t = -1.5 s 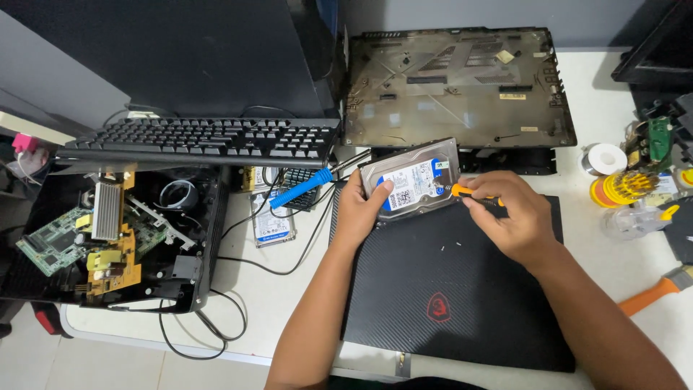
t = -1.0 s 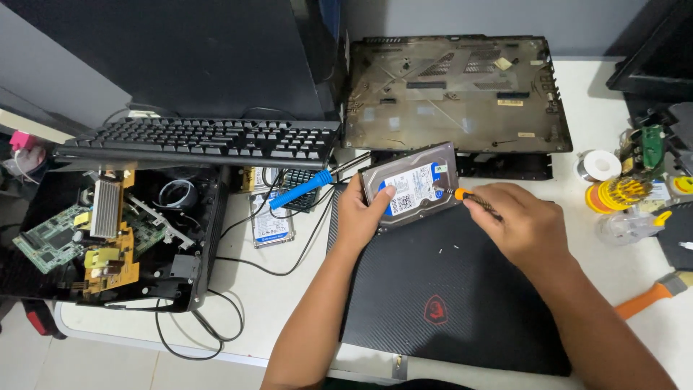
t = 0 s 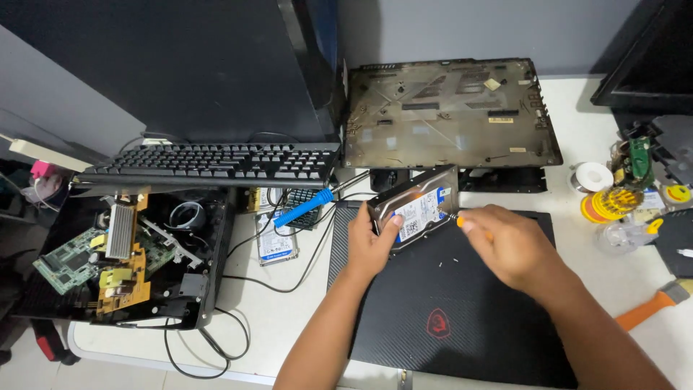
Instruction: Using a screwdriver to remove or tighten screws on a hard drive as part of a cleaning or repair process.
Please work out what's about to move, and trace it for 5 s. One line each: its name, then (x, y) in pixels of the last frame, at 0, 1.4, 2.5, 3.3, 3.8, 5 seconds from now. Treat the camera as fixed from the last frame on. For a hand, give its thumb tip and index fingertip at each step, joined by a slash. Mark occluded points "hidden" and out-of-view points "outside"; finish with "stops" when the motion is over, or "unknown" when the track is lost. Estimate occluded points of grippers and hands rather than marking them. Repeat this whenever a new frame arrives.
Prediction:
orange and black screwdriver: (472, 225) (463, 214) (460, 197) (461, 203) (467, 211) (471, 203)
left hand: (396, 219)/(386, 209) (388, 208)/(379, 211) (383, 202)/(380, 195) (385, 203)/(381, 195) (389, 204)/(379, 192) (388, 203)/(384, 196)
right hand: (465, 226)/(459, 215) (456, 221)/(465, 208) (484, 200)/(484, 194) (474, 209)/(485, 202) (466, 206)/(467, 201) (471, 213)/(479, 192)

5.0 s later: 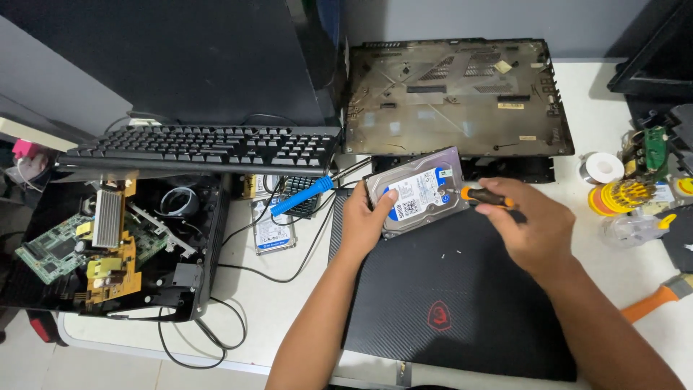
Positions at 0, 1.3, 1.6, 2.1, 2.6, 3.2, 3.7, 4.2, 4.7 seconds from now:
orange and black screwdriver: (481, 196) (468, 196) (467, 195) (470, 189) (468, 194) (472, 194) stops
right hand: (480, 206)/(490, 185) (474, 204)/(488, 183) (472, 204)/(476, 188) (483, 201)/(491, 186) (480, 204)/(490, 194) (483, 202)/(489, 203) (485, 199)/(493, 194) (497, 193)/(492, 192) (489, 196)/(498, 187)

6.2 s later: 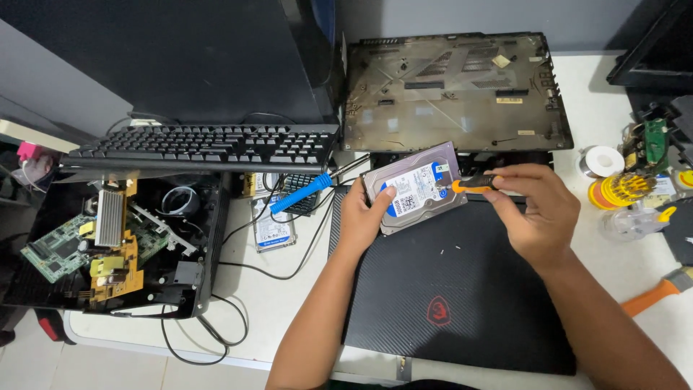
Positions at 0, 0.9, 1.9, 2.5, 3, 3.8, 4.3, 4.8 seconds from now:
orange and black screwdriver: (471, 185) (473, 183) (482, 192) (453, 210) (452, 209) (446, 220) (456, 217) (447, 216)
left hand: (391, 190)/(386, 179) (390, 190)/(385, 179) (393, 188)/(382, 181) (391, 189)/(380, 184) (389, 189)/(379, 184) (380, 190)/(371, 184) (387, 190)/(377, 186) (387, 188)/(378, 183)
right hand: (486, 188)/(499, 183) (497, 185)/(500, 182) (497, 185)/(513, 167) (460, 211)/(470, 192) (461, 211)/(468, 194) (447, 230)/(451, 222) (454, 220)/(455, 209) (451, 224)/(447, 216)

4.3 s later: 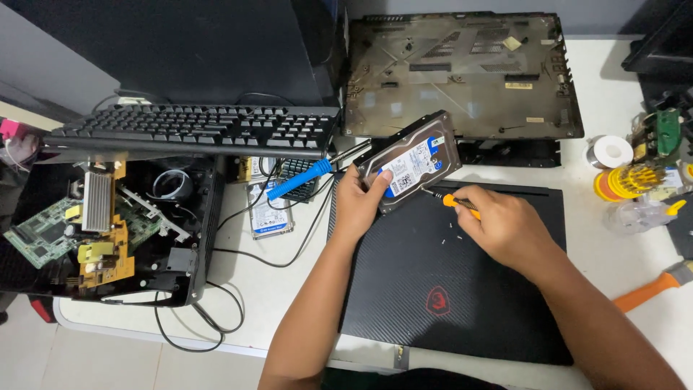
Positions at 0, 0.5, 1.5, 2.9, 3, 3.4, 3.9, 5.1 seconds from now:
orange and black screwdriver: (459, 206) (451, 205) (455, 207) (442, 202) (441, 203) (454, 205) (453, 200) (452, 194)
right hand: (457, 210)/(459, 198) (455, 214)/(450, 205) (453, 215)/(452, 205) (450, 214)/(444, 209) (451, 214)/(443, 209) (458, 201)/(451, 193) (448, 207)/(453, 189) (456, 202)/(467, 187)

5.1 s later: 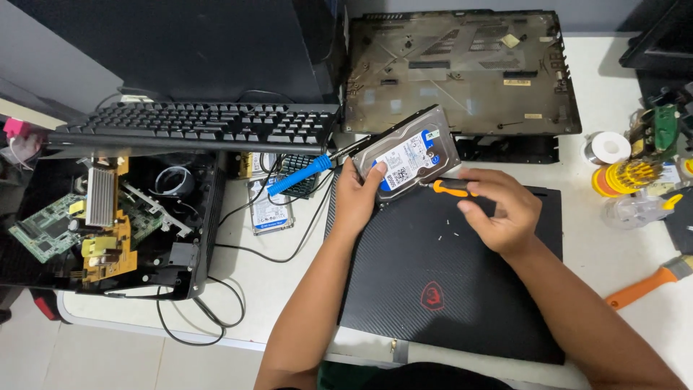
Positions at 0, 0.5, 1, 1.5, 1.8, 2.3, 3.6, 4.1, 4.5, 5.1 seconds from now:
orange and black screwdriver: (450, 188) (449, 190) (450, 189) (449, 192) (452, 190) (449, 192) (455, 190) (484, 195) (460, 185) (440, 181)
right hand: (454, 196)/(465, 181) (454, 207)/(460, 191) (453, 205)/(461, 187) (450, 210)/(457, 191) (467, 199)/(471, 188) (456, 205)/(459, 198) (457, 197)/(461, 192) (504, 197)/(489, 197) (433, 191)/(435, 185) (423, 188)/(430, 188)

